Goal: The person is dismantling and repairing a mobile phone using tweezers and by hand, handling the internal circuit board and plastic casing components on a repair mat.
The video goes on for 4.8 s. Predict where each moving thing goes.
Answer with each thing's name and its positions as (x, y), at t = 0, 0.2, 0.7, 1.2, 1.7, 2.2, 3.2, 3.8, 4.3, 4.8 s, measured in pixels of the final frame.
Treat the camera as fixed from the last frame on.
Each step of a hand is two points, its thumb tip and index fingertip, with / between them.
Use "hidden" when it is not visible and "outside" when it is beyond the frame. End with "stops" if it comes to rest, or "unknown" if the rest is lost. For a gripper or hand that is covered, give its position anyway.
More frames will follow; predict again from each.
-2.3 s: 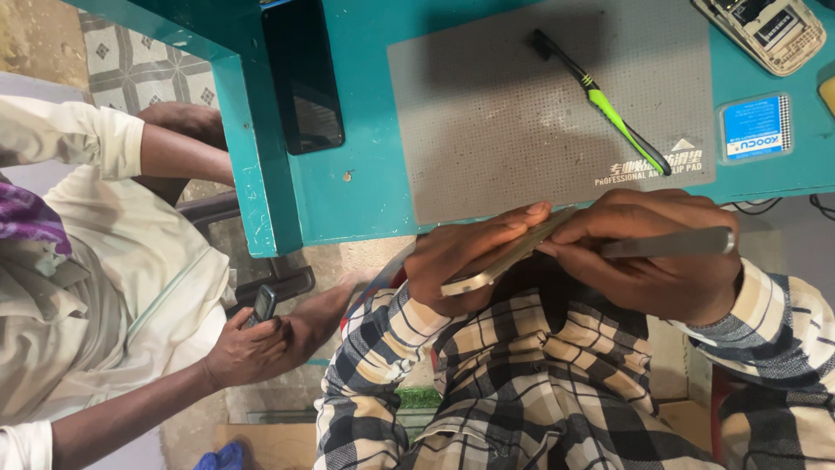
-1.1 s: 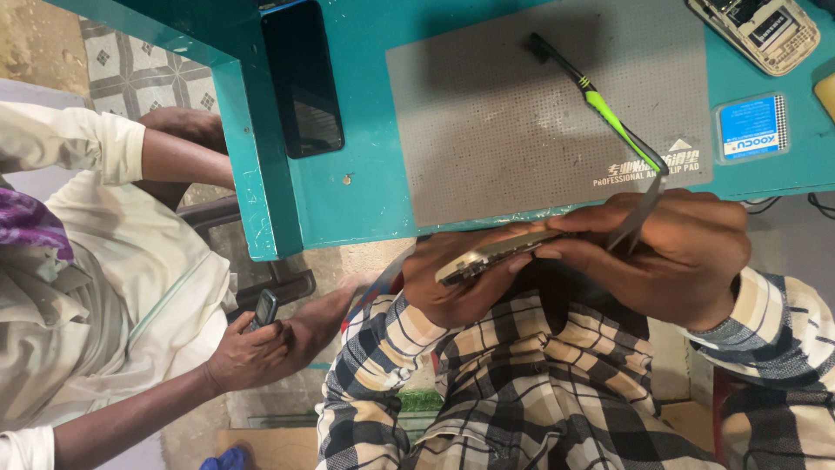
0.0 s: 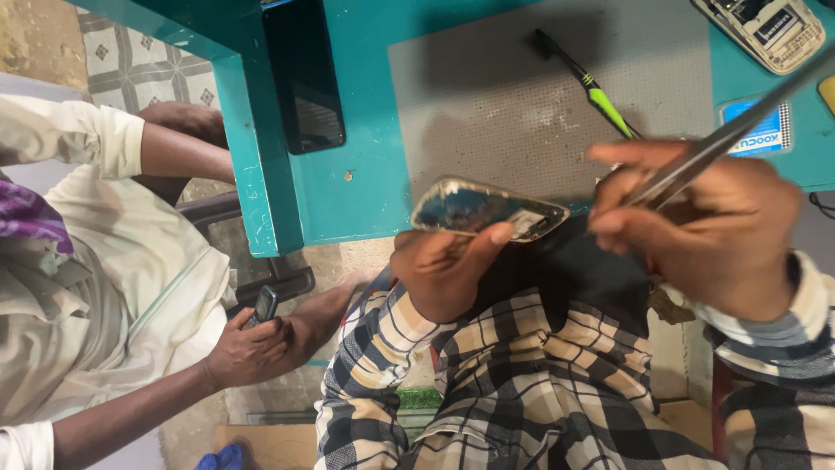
opened phone with blue circuit board: (489, 211) (481, 198) (487, 229) (485, 202) (507, 206) (469, 191) (485, 181) (528, 197) (524, 190) (526, 209)
metal tweezers: (711, 149) (728, 174) (649, 259) (619, 167) (648, 187) (695, 176) (603, 165) (592, 118) (635, 46) (613, 53)
left hand: (499, 233)/(496, 215) (494, 218)/(489, 219) (495, 242)/(494, 220) (496, 214)/(504, 197) (524, 215)/(525, 191) (484, 198)/(490, 186) (498, 185)/(505, 163) (518, 194)/(521, 170) (507, 195)/(505, 186) (511, 225)/(509, 212)
right hand: (603, 196)/(599, 150) (640, 206)/(632, 166) (550, 240)/(560, 200) (555, 205)/(556, 191) (564, 194)/(574, 176) (613, 181)/(597, 164) (543, 191)/(550, 168) (555, 174)/(562, 163) (632, 77)/(664, 28) (540, 217)/(544, 178)

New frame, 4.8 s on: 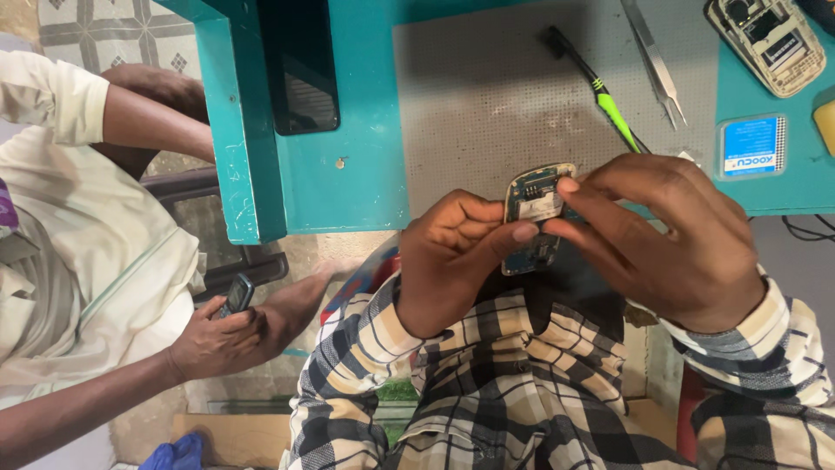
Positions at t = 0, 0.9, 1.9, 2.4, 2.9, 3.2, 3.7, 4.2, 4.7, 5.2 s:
opened phone with blue circuit board: (536, 217) (546, 218) (558, 233) (555, 238) (555, 238) (552, 228) (544, 224) (552, 226) (555, 235) (556, 240)
left hand: (516, 231)/(514, 217) (524, 242)/(523, 224) (530, 251)/(509, 249) (532, 258)/(513, 252) (527, 253)/(509, 245) (523, 248)/(517, 231) (518, 239)/(514, 222) (516, 247)/(508, 238) (519, 249)/(516, 237) (519, 249)/(516, 234)
right hand: (552, 226)/(563, 187) (562, 233)/(596, 203) (579, 227)/(589, 217) (598, 236)/(630, 238) (608, 229)/(636, 232) (579, 233)/(615, 186) (569, 231)/(604, 181) (578, 244)/(589, 210) (571, 239)/(596, 222) (570, 250)/(586, 230)

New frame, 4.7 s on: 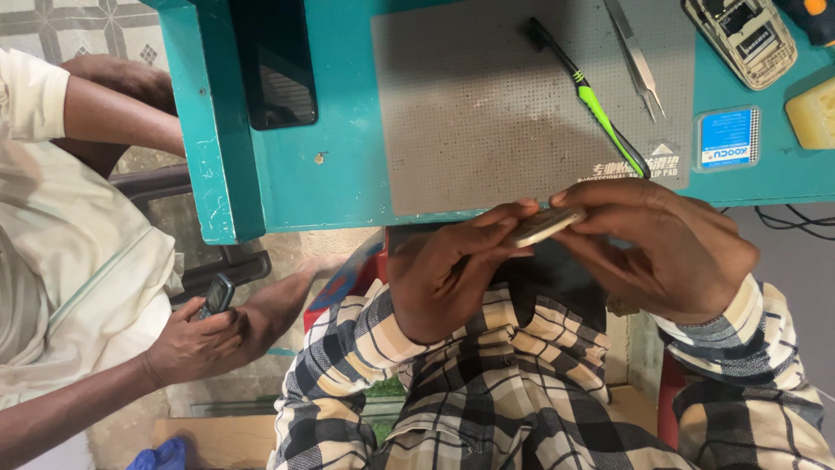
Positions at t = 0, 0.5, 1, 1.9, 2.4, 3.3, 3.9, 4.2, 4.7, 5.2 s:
opened phone with blue circuit board: (543, 228) (543, 233) (541, 236) (539, 260) (541, 264) (545, 270) (540, 267) (543, 270) (535, 235) (524, 233)
left hand: (507, 244)/(503, 231) (507, 244)/(504, 229) (508, 249)/(503, 231) (505, 260)/(496, 248) (510, 268)/(493, 257) (500, 266)/(493, 260) (503, 266)/(493, 255) (509, 268)/(497, 259) (497, 256)/(492, 229) (498, 245)/(486, 228)
right hand: (558, 233)/(583, 215) (557, 243)/(573, 223) (559, 241)/(578, 205) (562, 254)/(566, 225) (549, 253)/(567, 229) (551, 259)/(569, 236) (553, 257)/(565, 231) (555, 258)/(564, 239) (544, 243)/(560, 199) (541, 235)/(549, 194)

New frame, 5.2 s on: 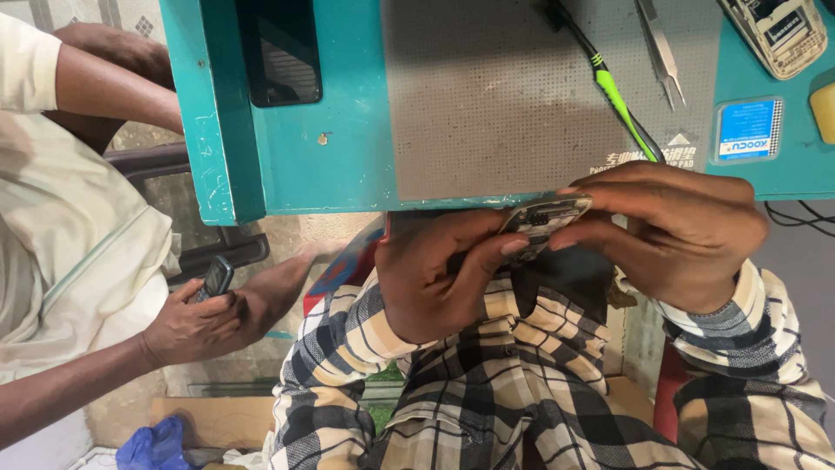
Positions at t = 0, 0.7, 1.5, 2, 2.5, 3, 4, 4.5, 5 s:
opened phone with blue circuit board: (541, 225) (541, 223) (543, 228) (543, 230) (544, 237) (534, 232) (550, 220) (552, 230) (546, 164)
left hand: (514, 237)/(502, 218) (520, 240)/(499, 224) (514, 240)/(503, 230) (516, 249)/(522, 216) (524, 263)/(523, 225) (502, 231)/(507, 195) (515, 221)/(516, 190) (522, 234)/(522, 201) (486, 164)/(498, 124)
right hand: (558, 227)/(571, 183) (551, 226)/(564, 175) (526, 264)/(582, 161) (530, 261)/(588, 167) (523, 263)/(572, 165) (546, 237)/(558, 149) (569, 223)/(567, 178) (567, 245)/(562, 207) (594, 150)/(592, 125)

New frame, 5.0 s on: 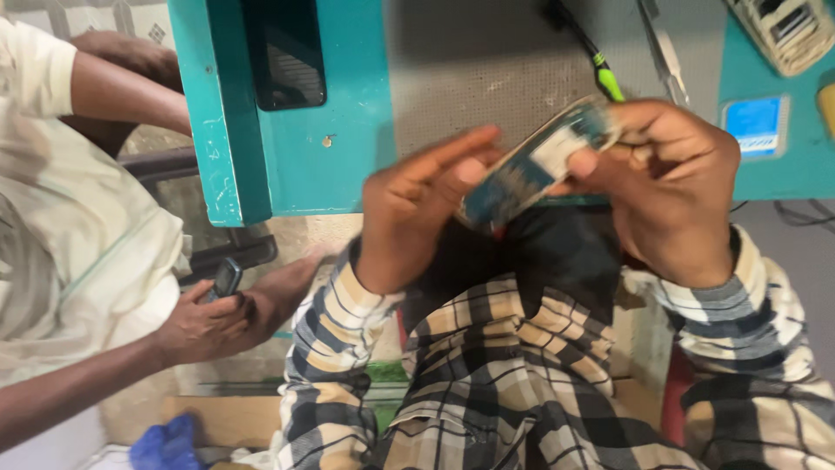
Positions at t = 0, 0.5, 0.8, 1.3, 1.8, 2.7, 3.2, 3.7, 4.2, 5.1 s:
opened phone with blue circuit board: (539, 164) (492, 147) (524, 116) (499, 109) (507, 115) (542, 127) (570, 177) (550, 150) (539, 137) (542, 134)
left hand: (479, 168)/(491, 127) (461, 137)/(469, 66) (496, 163)/(514, 122) (478, 153)/(494, 114) (482, 155)/(493, 115) (501, 186)/(506, 130) (505, 223)/(519, 163) (502, 210)/(512, 156) (499, 203)/(507, 144) (506, 186)/(514, 142)
right hand: (586, 149)/(583, 124) (502, 201)/(510, 164) (508, 170)/(527, 131) (542, 143)/(511, 124) (531, 155)/(509, 141) (545, 172)/(531, 138) (557, 205)/(563, 165) (552, 196)/(570, 126) (552, 221)/(570, 153) (551, 201)/(572, 145)

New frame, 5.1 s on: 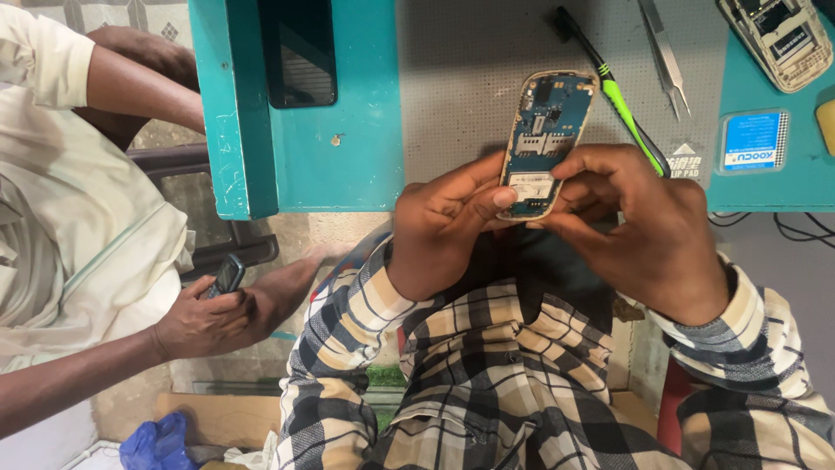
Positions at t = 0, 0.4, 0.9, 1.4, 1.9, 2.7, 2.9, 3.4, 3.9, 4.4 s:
opened phone with blue circuit board: (545, 146) (547, 145) (533, 137) (547, 158) (549, 161) (525, 137) (525, 135) (539, 142) stops
left hand: (509, 193)/(517, 152) (512, 194)/(523, 153) (500, 182)/(509, 140) (506, 197)/(522, 163) (508, 200)/(527, 162) (502, 190)/(507, 158) (489, 179)/(507, 174) (497, 182)/(518, 167) stops
right hand: (548, 211)/(574, 158) (547, 218)/(576, 157) (547, 207)/(579, 141) (548, 214)/(543, 163) (551, 204)/(550, 163) (526, 217)/(578, 148) (516, 211)/(572, 148) (521, 205)/(575, 155) (522, 201)/(577, 154) (529, 200)/(578, 161)

